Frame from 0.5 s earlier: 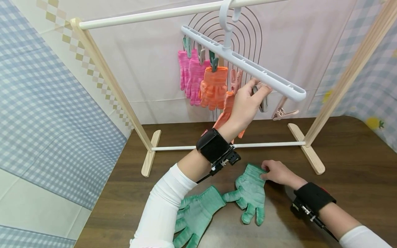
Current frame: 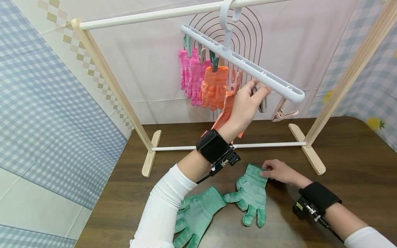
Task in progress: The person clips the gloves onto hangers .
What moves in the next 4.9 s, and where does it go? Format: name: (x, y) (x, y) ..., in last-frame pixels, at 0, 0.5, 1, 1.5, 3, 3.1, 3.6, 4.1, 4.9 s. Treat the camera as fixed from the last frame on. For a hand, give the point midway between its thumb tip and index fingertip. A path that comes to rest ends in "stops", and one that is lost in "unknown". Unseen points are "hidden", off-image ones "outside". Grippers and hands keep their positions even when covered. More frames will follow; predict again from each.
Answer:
green knit glove: (252, 193) (254, 189) (255, 179) (256, 169) (259, 151) (259, 150) (261, 147) (260, 146) (256, 141)
right hand: (263, 173) (262, 166) (262, 155) (264, 149) (268, 134) (268, 134) (271, 129) (270, 127) (268, 119)

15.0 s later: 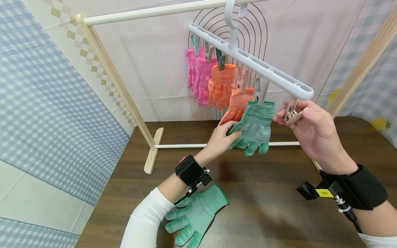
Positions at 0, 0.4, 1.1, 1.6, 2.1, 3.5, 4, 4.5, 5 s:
left hand: (243, 129) (242, 133) (238, 143) (234, 148) (230, 163) (225, 179) (226, 182) (227, 185) (227, 188)

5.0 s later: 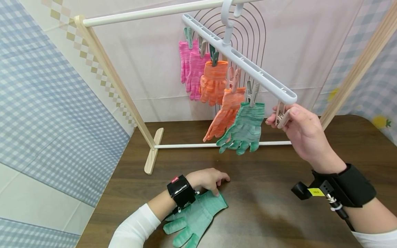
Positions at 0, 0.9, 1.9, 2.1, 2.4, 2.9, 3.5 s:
green knit glove: (197, 216) (204, 216) (218, 214) (224, 211) (234, 207) (245, 196) (252, 184)
left hand: (225, 188) (223, 192) (233, 187) (236, 185) (242, 177) (245, 169) (249, 162)

